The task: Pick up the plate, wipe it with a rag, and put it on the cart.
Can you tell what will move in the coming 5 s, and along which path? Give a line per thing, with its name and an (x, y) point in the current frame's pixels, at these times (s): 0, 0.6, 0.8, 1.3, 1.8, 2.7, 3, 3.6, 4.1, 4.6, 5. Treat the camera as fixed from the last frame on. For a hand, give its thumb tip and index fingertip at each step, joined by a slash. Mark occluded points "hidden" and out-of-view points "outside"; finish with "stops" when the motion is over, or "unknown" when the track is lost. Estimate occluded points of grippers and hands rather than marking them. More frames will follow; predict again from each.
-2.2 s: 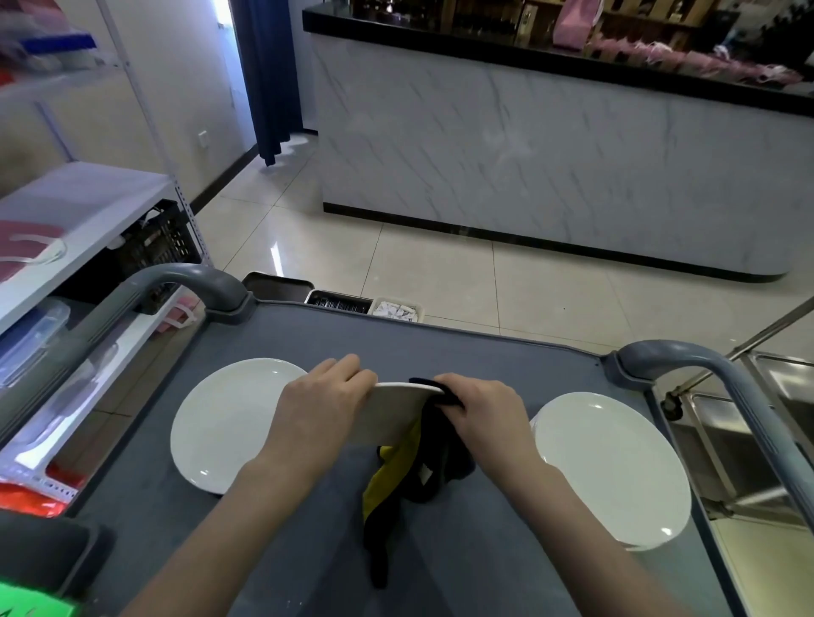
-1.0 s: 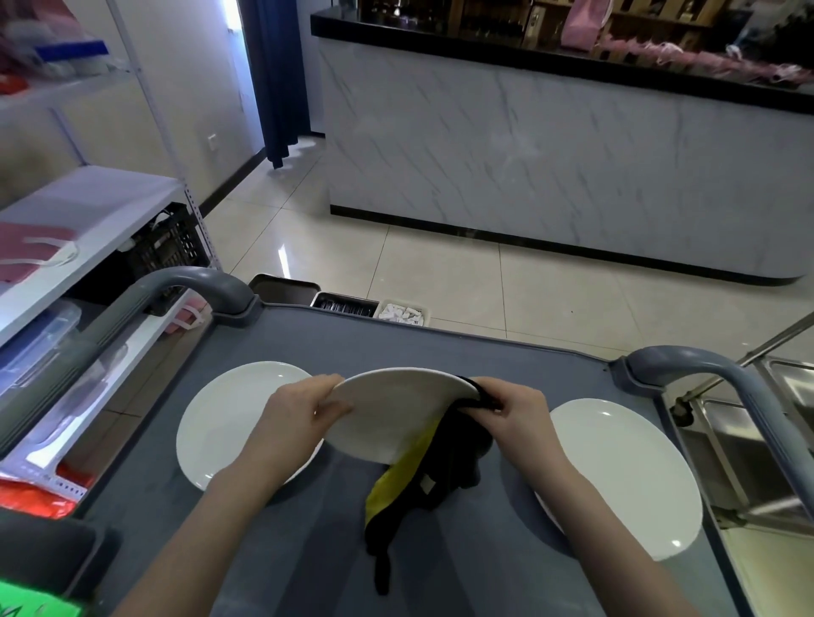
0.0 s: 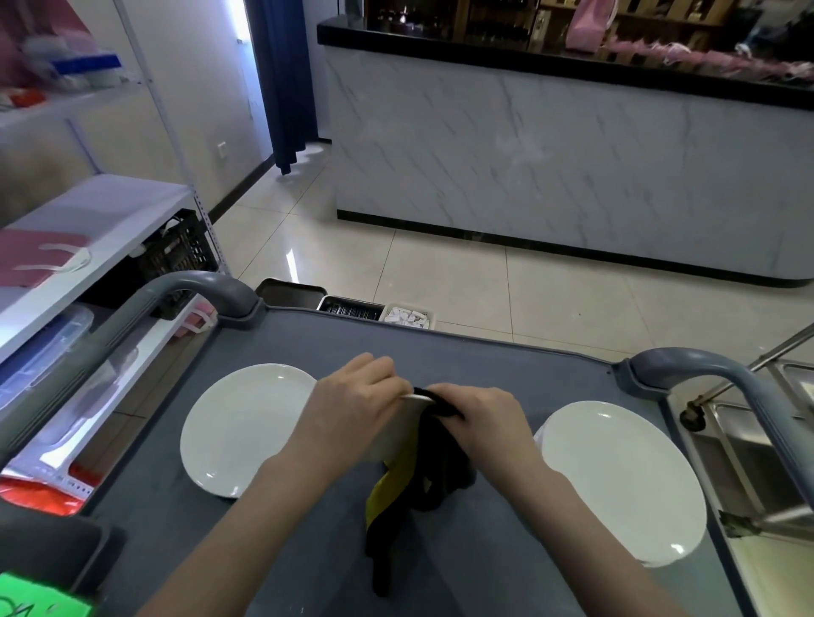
white round plate: (394, 426) (391, 424) (390, 422) (387, 427) (368, 430) (318, 418) (312, 419) (306, 419) (367, 394) (495, 393) (577, 438)
yellow and black rag: (417, 473) (419, 474) (419, 472) (412, 480) (400, 490) (388, 471) (384, 440) (388, 496) (398, 466) stops
left hand: (405, 389)/(401, 397) (385, 389)/(390, 393) (384, 395)/(390, 388) (365, 401)/(386, 394) (343, 400)/(346, 409) (291, 440)/(271, 370) (293, 449)/(278, 380) (265, 428)/(244, 367) (308, 379)/(314, 378) (409, 387)/(421, 366) (497, 411)/(519, 397)
right hand: (435, 409)/(420, 392) (446, 411)/(428, 391) (450, 405)/(432, 387) (429, 417)/(415, 398) (424, 444)/(404, 420) (365, 414)/(350, 372) (332, 467)/(302, 419) (397, 457)/(376, 400) (438, 400)/(423, 386) (577, 402)/(564, 393) (669, 464)/(670, 432)

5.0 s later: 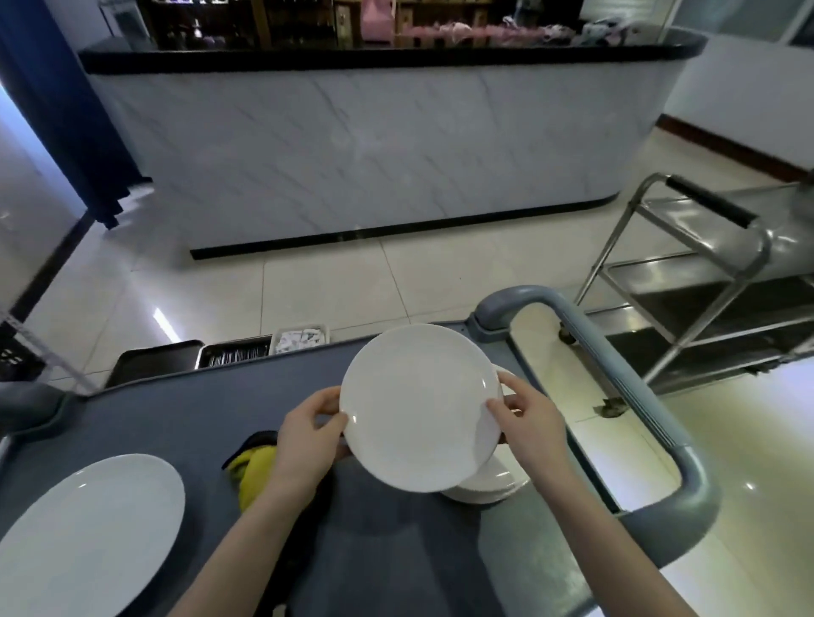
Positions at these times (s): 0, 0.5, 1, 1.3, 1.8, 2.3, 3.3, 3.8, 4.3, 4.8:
white round plate: (421, 407) (476, 420) (474, 424) (473, 425) (478, 418) stops
white round plate: (86, 541) (86, 541) (86, 541) (86, 541) (86, 541) (86, 541) (141, 533) (156, 508) (207, 474) (183, 500)
yellow and black rag: (265, 481) (265, 481) (265, 481) (265, 481) (265, 481) (265, 481) (265, 481) (265, 481) (265, 481) (279, 518)
left hand: (342, 414)/(355, 392) (406, 424)/(413, 395) (402, 422)/(412, 397) (402, 423)/(412, 400) (330, 447)/(339, 426) (39, 586)/(43, 549) outside (9, 607)/(0, 541) (97, 547)/(93, 501) (77, 578)/(58, 532)
right hand: (492, 400)/(483, 372) (549, 418)/(538, 416) (541, 418)/(529, 408) (538, 416)/(526, 396) (464, 406)/(457, 385) (187, 495)/(185, 469) (151, 528)/(145, 486) (178, 500)/(165, 453) (234, 460)/(226, 418) (285, 465)/(286, 435)

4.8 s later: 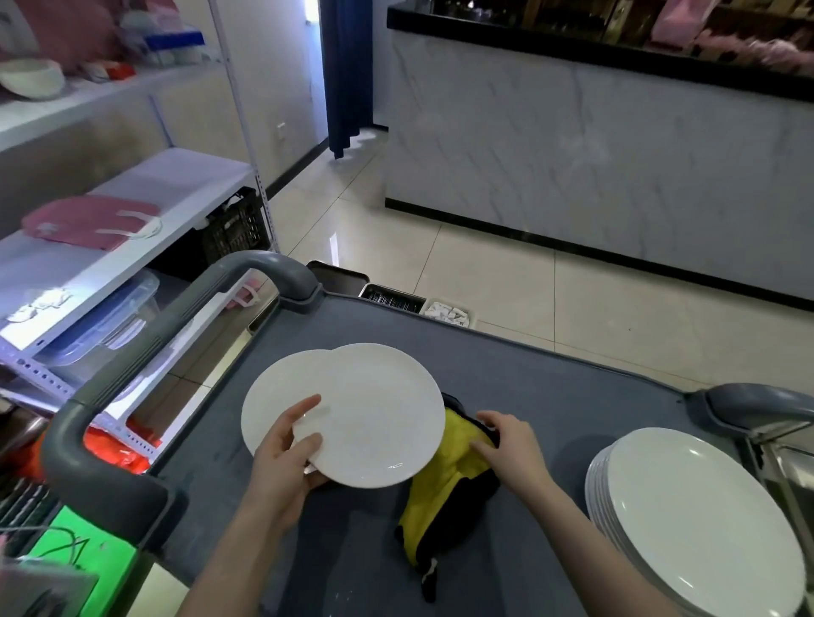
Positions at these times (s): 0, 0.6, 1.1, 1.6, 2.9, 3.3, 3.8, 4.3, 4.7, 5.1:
white round plate: (370, 415) (385, 408) (413, 389) (412, 404) (405, 420) (409, 426) (371, 405) (396, 426) (382, 408) (415, 434)
yellow and black rag: (452, 483) (466, 474) (454, 449) (460, 469) (442, 416) (447, 417) (420, 424) (431, 402) (436, 413) (446, 396)
left hand: (320, 439)/(323, 398) (335, 427)/(335, 381) (362, 391)/(361, 348) (361, 412)/(356, 359) (378, 413)/(366, 358) (369, 428)/(363, 362) (331, 405)/(312, 350) (365, 417)/(351, 360) (345, 409)/(330, 351) (376, 419)/(371, 359)
right hand: (472, 441)/(477, 413) (500, 407)/(497, 403) (411, 493)/(392, 439) (453, 429)/(447, 385) (379, 405)/(372, 357) (403, 386)/(407, 343) (391, 491)/(361, 454) (375, 424)/(358, 377) (425, 489)/(402, 447) (388, 410)/(378, 363)

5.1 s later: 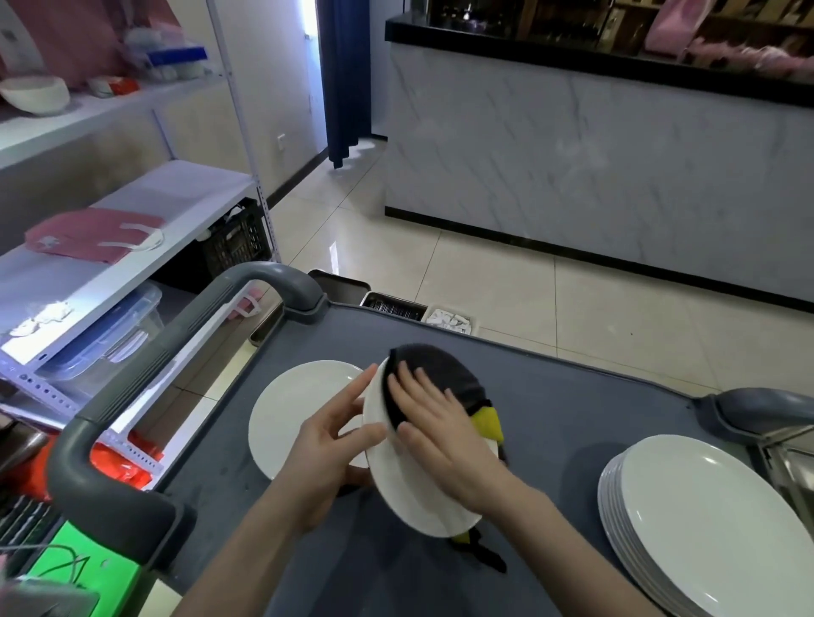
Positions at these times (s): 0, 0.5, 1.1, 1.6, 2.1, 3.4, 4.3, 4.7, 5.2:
white round plate: (426, 445) (420, 433) (450, 424) (457, 437) (473, 431) (469, 431) (474, 432) (472, 433) (462, 441)
yellow and black rag: (458, 407) (465, 424) (504, 445) (480, 483) (483, 486) (480, 487) stops
left hand: (387, 432)/(381, 371) (369, 443)/(376, 380) (396, 415)/(413, 369) (430, 410)/(453, 398) (429, 414)/(453, 398) (411, 405)/(418, 407) (461, 398)/(468, 401) (418, 412)/(431, 415) (461, 419)/(462, 410)
right hand: (399, 422)/(388, 374) (460, 449)/(447, 412) (496, 411)/(506, 391) (500, 413)/(481, 393) (524, 424)/(512, 402) (530, 427)/(519, 403) (520, 425)/(509, 404) (528, 426)/(517, 406) (504, 423)/(484, 400)

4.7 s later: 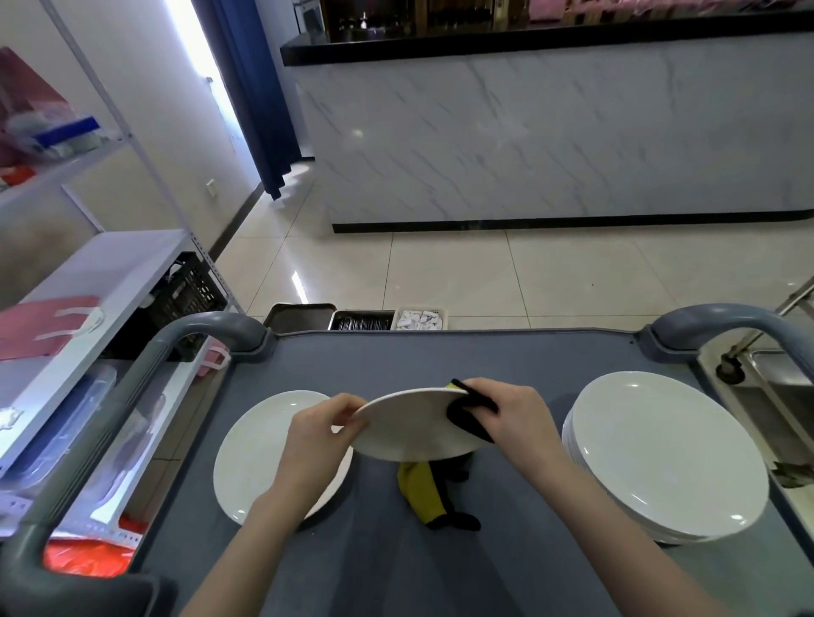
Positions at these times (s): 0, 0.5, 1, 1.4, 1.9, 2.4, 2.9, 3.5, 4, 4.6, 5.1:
white round plate: (417, 425) (408, 435) (409, 431) (415, 426) (409, 435) (404, 429) (408, 425) (398, 436) (375, 448) (342, 455) (329, 451)
yellow and black rag: (436, 476) (433, 478) (433, 477) (435, 476) (432, 478) (433, 476) (434, 477) (430, 480) (422, 484) (402, 443) (402, 441)
left hand: (364, 419)/(373, 419) (401, 415)/(399, 406) (391, 406)/(394, 406) (357, 421)/(360, 425) (401, 408)/(402, 405) (380, 404)/(390, 402) (352, 412)/(362, 413) (371, 417)/(382, 413) (338, 404)/(347, 418) (325, 476)/(300, 413) (293, 472)/(266, 408)
right hand: (468, 403)/(454, 387) (444, 407)/(422, 390) (442, 401)/(427, 388) (467, 402)/(453, 387) (442, 406)/(426, 393) (439, 400)/(426, 390) (454, 401)/(443, 389) (418, 402)/(404, 392) (416, 437)/(398, 415) (371, 493)/(343, 472) (377, 429)/(352, 399)

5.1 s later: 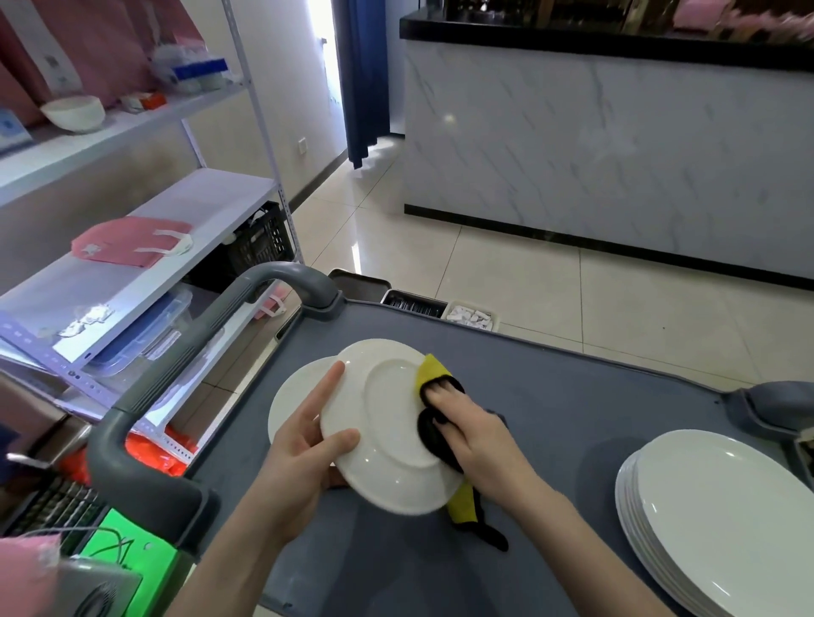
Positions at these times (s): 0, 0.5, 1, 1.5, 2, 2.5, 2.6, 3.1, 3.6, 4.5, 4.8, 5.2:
white round plate: (394, 426) (395, 432) (382, 428) (368, 399) (356, 386) (413, 378) (431, 388) (577, 413) (707, 497) (735, 527) stops
yellow and black rag: (448, 435) (446, 412) (474, 455) (468, 447) (437, 470) stops
left hand: (356, 436)/(345, 369) (374, 433)/(360, 356) (341, 429)/(330, 363) (333, 390)/(318, 342) (316, 374)/(307, 340) (353, 347)/(365, 346) (373, 359)/(378, 340) (488, 416)/(498, 363) (609, 473)/(636, 439) (653, 501)/(675, 456) (647, 498)/(664, 450) (642, 492)/(636, 448)
right hand: (440, 418)/(421, 381) (385, 391)/(370, 354) (453, 427)/(447, 395) (421, 466)/(428, 417) (415, 434)/(416, 406) (478, 367)/(465, 357) (500, 374)/(488, 366) (679, 421)/(674, 402) outside outside outside outside

